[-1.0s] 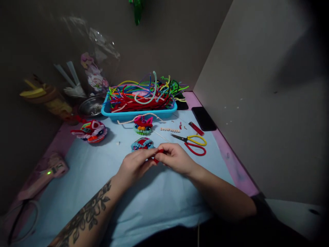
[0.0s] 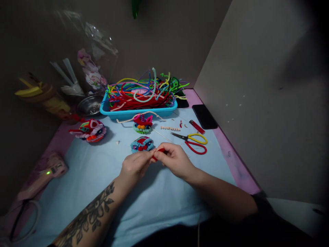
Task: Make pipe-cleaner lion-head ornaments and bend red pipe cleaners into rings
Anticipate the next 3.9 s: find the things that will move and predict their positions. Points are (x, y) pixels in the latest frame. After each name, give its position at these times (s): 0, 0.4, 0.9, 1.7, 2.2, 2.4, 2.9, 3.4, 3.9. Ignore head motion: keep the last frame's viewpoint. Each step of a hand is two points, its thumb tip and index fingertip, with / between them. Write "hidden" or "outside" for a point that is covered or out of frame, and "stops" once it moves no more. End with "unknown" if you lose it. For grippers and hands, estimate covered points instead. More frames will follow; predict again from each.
small red pipe-cleaner ear: (158, 153) (158, 153) (157, 151) (151, 145) (154, 145) (153, 145) (155, 150) stops
left hand: (152, 159)/(158, 152) (152, 159)/(158, 157) (151, 156)/(155, 148) (148, 147)/(148, 152) (154, 150)/(153, 152) (152, 150)/(151, 154) (153, 153)/(150, 159) stops
right hand: (153, 154)/(155, 158) (153, 154)/(155, 159) (155, 151)/(157, 155) (152, 152)/(156, 153) (154, 149)/(160, 154) (153, 150)/(159, 155) (160, 145)/(161, 149) (158, 148)/(157, 150) (158, 146)/(158, 151)

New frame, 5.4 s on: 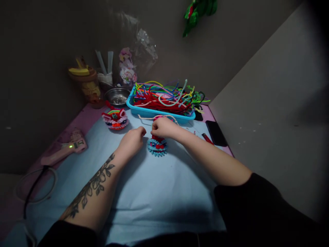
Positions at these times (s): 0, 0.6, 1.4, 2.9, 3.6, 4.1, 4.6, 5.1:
small red pipe-cleaner ear: (144, 134) (148, 136) (154, 138) stops
left hand: (141, 137)/(146, 134) (149, 140)/(151, 127) (154, 136)/(156, 133) (154, 139)/(155, 139) (154, 138)/(155, 140) (154, 141)/(155, 142) (153, 141)/(155, 142) (148, 139)/(155, 132)
right hand: (153, 132)/(153, 134) (151, 135)/(154, 139) (165, 156)/(162, 147) (163, 153)/(163, 142) stops

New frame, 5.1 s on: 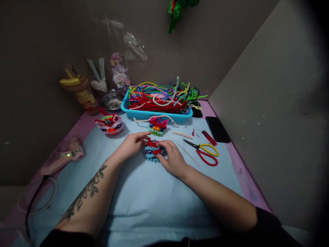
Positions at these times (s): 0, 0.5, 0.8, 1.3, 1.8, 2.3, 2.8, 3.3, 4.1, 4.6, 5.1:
left hand: (143, 142)/(151, 134) (149, 144)/(151, 143) (148, 144)/(152, 143) (141, 138)/(144, 131) (149, 159)/(147, 128) (151, 141)/(152, 142) (146, 141)/(147, 144) (148, 144)/(148, 146) (147, 146)/(147, 148) (149, 154)/(148, 147) (150, 152)/(151, 148)
right hand: (159, 154)/(157, 144) (159, 154)/(157, 145) (159, 154)/(157, 145) (167, 154)/(165, 140) (174, 149)/(171, 137) (155, 155)/(151, 148) (155, 154)/(151, 149) (150, 160)/(147, 150) (150, 158)/(148, 151) stops

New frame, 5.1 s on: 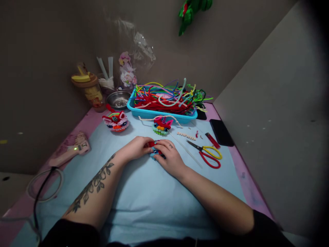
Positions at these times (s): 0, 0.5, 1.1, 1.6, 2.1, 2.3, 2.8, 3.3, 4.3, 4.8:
left hand: (154, 150)/(155, 147) (150, 140)/(153, 141) (153, 141)/(153, 143) (153, 143)/(154, 144) (154, 143)/(155, 144) (154, 143)/(155, 144) (154, 143)/(154, 145) (152, 140)/(154, 137) (150, 145)/(152, 147) (149, 141)/(151, 134)
right hand: (155, 155)/(152, 148) (160, 157)/(159, 141) (159, 155)/(157, 145) (159, 154)/(156, 143) (159, 154)/(156, 143) (159, 154)/(156, 143) (159, 154)/(156, 144) (159, 154)/(157, 144) (159, 154)/(156, 144) (166, 159)/(164, 137)

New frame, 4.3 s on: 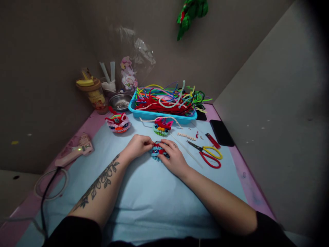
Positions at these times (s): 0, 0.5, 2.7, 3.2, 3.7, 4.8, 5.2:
bunch of mostly red pipe cleaners: (163, 107) (163, 107) (163, 107) (167, 107) (168, 89) stops
left hand: (152, 146)/(153, 147) (150, 142)/(152, 135) (152, 117)/(152, 117) (162, 109)/(166, 102) (157, 95)/(160, 89) (162, 100)/(164, 98) (159, 98)/(163, 97)
right hand: (160, 154)/(157, 144) (166, 159)/(165, 138) unknown

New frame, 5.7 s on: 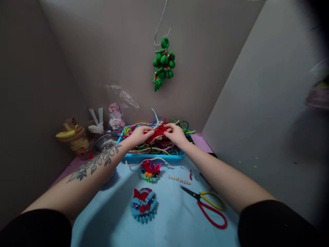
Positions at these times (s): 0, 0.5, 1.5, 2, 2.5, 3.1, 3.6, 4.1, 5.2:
bunch of mostly red pipe cleaners: (158, 131) (156, 136) (156, 136) (158, 136) (154, 137) (154, 131) (150, 139) stops
long red pipe cleaner: hidden (170, 126) (174, 129) (174, 110) (173, 115) (168, 140) (165, 147) (165, 198) (160, 222)
left hand: (153, 133)/(155, 132) (156, 149)/(158, 143) (147, 133)/(146, 137) (150, 142)/(153, 141) (158, 154)/(159, 157) (136, 144)/(146, 142) (138, 126)/(139, 125) (150, 206)/(154, 201) (156, 227)/(157, 223)
right hand: (165, 133)/(163, 128) (171, 122)/(173, 120) (177, 126)/(180, 128) (188, 112)/(192, 115) (191, 119)/(195, 121) (187, 139)/(191, 139) (183, 149)/(186, 149) (180, 197)/(184, 194) (168, 223)/(163, 225)

